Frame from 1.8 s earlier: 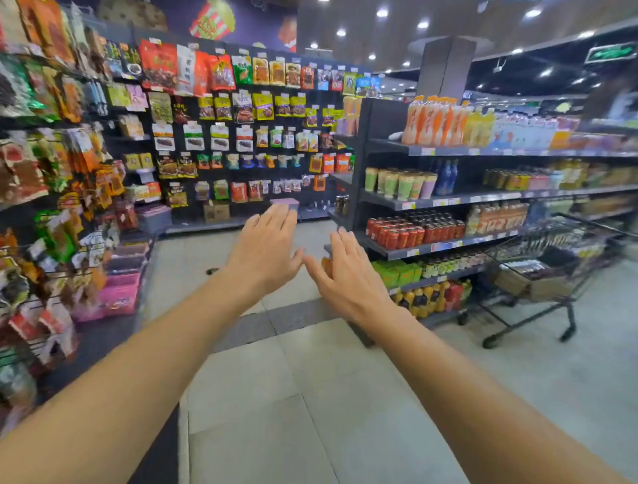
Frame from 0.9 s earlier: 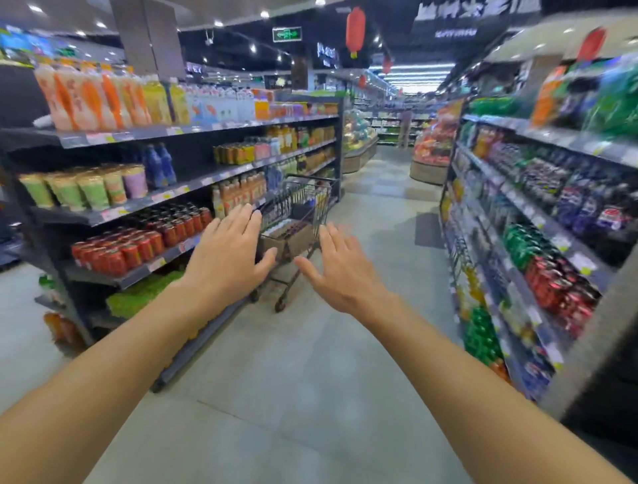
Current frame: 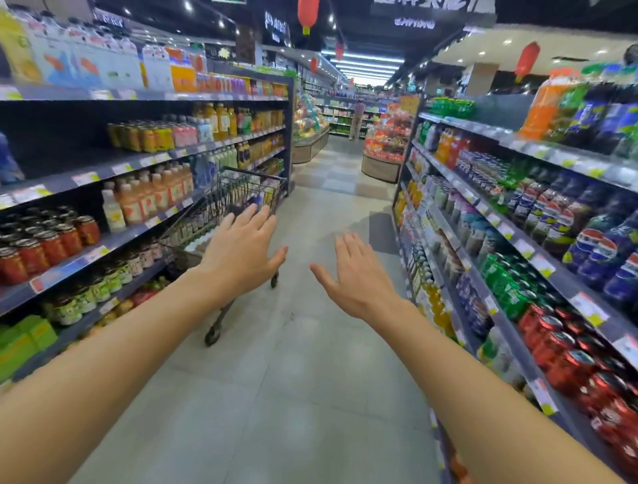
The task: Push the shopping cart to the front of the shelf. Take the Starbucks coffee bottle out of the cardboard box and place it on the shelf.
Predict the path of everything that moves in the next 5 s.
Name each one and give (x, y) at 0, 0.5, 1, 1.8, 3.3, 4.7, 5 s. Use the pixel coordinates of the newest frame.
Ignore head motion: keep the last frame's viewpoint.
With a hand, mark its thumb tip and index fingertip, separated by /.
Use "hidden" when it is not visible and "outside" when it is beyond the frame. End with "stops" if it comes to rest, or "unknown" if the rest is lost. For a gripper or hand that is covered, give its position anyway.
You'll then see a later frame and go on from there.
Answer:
left hand: (287, 244)/(274, 209) (298, 198)/(289, 177) (311, 162)/(301, 148) (285, 152)/(274, 140) (213, 185)/(199, 183) (194, 247)/(179, 249) (196, 250)/(179, 251)
right hand: (315, 264)/(340, 233) (316, 201)/(333, 185) (325, 167)/(337, 156) (295, 154)/(302, 150) (221, 183)/(221, 184) (191, 246)/(189, 244) (192, 247)/(191, 245)

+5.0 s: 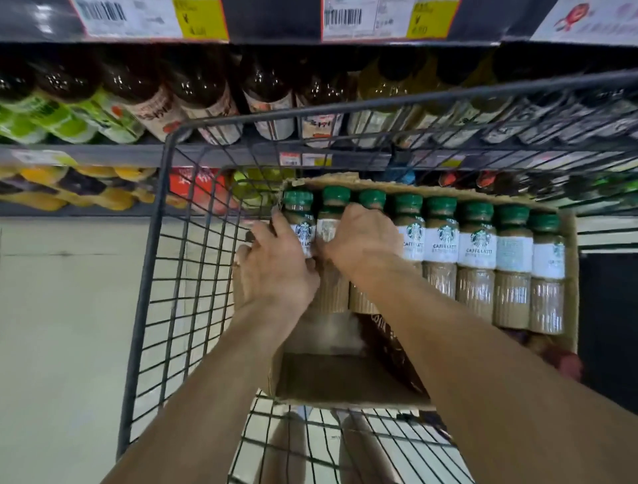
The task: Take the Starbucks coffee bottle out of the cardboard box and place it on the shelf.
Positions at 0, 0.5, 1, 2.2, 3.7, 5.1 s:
Starbucks latte bottle with green cap: (334, 250) (340, 256) (372, 256) outside hidden hidden
Starbucks latte bottle with green cap: (300, 236) (303, 236) (305, 234) (456, 137) hidden hidden
left hand: (312, 261)/(273, 210) (306, 266)/(286, 225) (301, 255)/(285, 229) (521, 169)/(496, 95) unknown
right hand: (323, 237)/(348, 215) (316, 265)/(360, 227) (339, 268)/(383, 227) (528, 157)/(575, 126) unknown

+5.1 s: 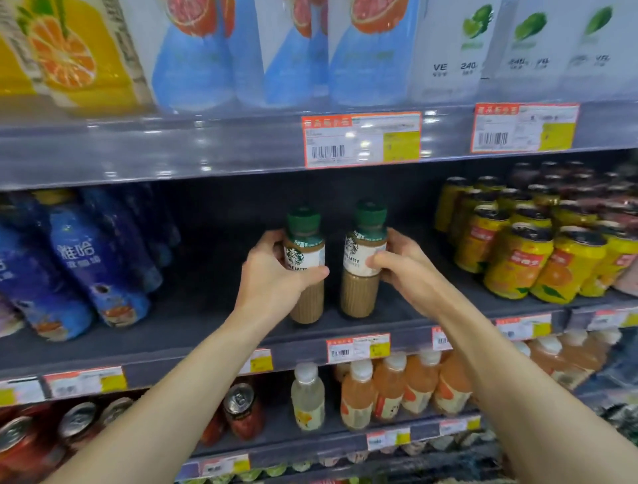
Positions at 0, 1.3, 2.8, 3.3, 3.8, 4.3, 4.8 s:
Starbucks latte bottle with green cap: (363, 261) (377, 259) (382, 201) stops
Starbucks latte bottle with green cap: (305, 265) (322, 267) (327, 247) (341, 222) (354, 203) stops
left hand: (327, 271)/(299, 236) (341, 294)/(316, 273) (343, 280)/(319, 256) (357, 253)/(334, 231) (369, 238)/(346, 218) (369, 236)/(346, 214) (354, 259)/(329, 236)
right hand: (365, 264)/(357, 241) (361, 296)/(378, 274) (370, 258)/(402, 241) (371, 304)/(402, 267) (374, 303)/(402, 266) stops

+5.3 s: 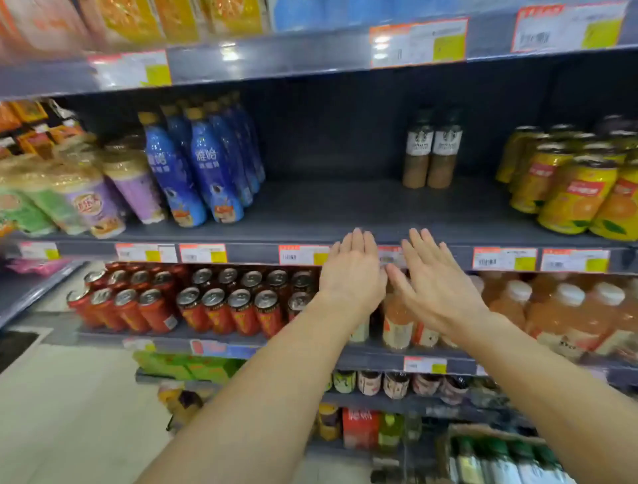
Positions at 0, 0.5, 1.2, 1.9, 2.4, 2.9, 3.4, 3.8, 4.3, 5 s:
Starbucks latte bottle with green cap: hidden hidden outside outside outside (527, 463) (450, 340) (411, 212) (401, 183) (388, 196)
Starbucks latte bottle with green cap: hidden hidden outside outside outside (493, 456) (404, 341) (364, 208) (367, 180) (355, 192)
left hand: (380, 261)/(363, 223) (424, 451)/(392, 392) outside/(539, 480) outside outside (515, 476)/(488, 462) (435, 374)/(395, 344) (390, 234)/(360, 209) (384, 197)/(362, 177) (373, 204)/(348, 188)
right hand: (389, 265)/(405, 236) (442, 455)/(462, 400) outside outside outside outside/(531, 470) (431, 379)/(461, 349) (390, 243)/(422, 215) (388, 202)/(412, 184) (373, 223)/(398, 200)

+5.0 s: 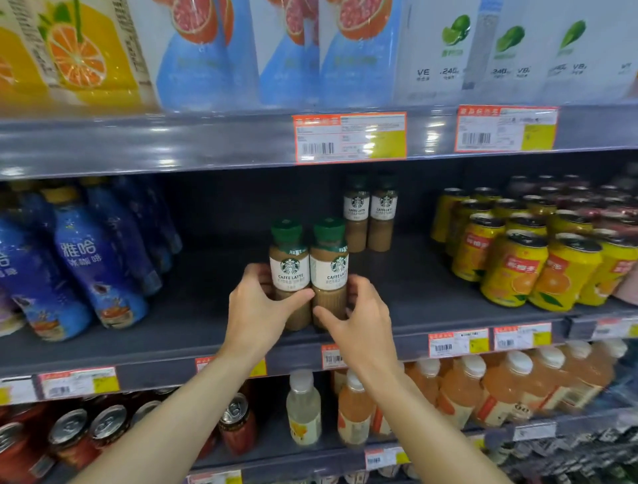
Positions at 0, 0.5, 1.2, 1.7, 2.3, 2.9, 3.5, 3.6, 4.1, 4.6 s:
Starbucks latte bottle with green cap: (329, 272) (324, 237) (333, 217) stops
Starbucks latte bottle with green cap: (290, 273) (288, 271) (292, 267) (293, 267) (293, 252) (301, 224) (304, 217) stops
left hand: (312, 289)/(282, 269) (306, 290)/(286, 269) (310, 289)/(288, 274) (312, 289)/(288, 273) (308, 274)/(283, 260) (314, 245)/(294, 233) (318, 238)/(299, 224) (317, 238)/(298, 223) (322, 250)/(291, 231) (312, 340)/(285, 290)
right hand: (314, 308)/(340, 277) (323, 269)/(340, 253) (321, 238)/(345, 235) (322, 236)/(345, 231) (324, 259)/(335, 262) (328, 311)/(351, 277) (326, 308)/(349, 272) (326, 307)/(349, 273) (328, 307)/(354, 277) (331, 312)/(360, 285)

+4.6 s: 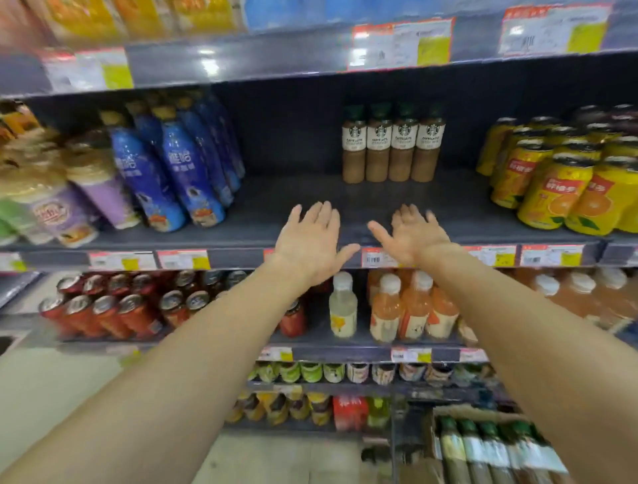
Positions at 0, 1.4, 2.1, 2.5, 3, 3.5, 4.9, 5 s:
Starbucks latte bottle with green cap: hidden (556, 468) (540, 465) (527, 463) (496, 428) (420, 347) (420, 185) (420, 184)
Starbucks latte bottle with green cap: hidden (579, 471) (568, 463) (552, 462) (529, 440) (467, 350) (451, 189) (452, 187)
left hand: (354, 242)/(333, 204) outside/(535, 468) outside/(538, 475) (543, 483)/(519, 467) (514, 450)/(492, 426) (442, 374)/(410, 337) (437, 201)/(415, 180) (436, 202)/(414, 180)
right hand: (372, 227)/(399, 210) outside outside/(584, 470) outside/(570, 477) (519, 466)/(532, 443) (451, 383)/(477, 353) (439, 210)/(459, 186) (439, 209)/(461, 186)

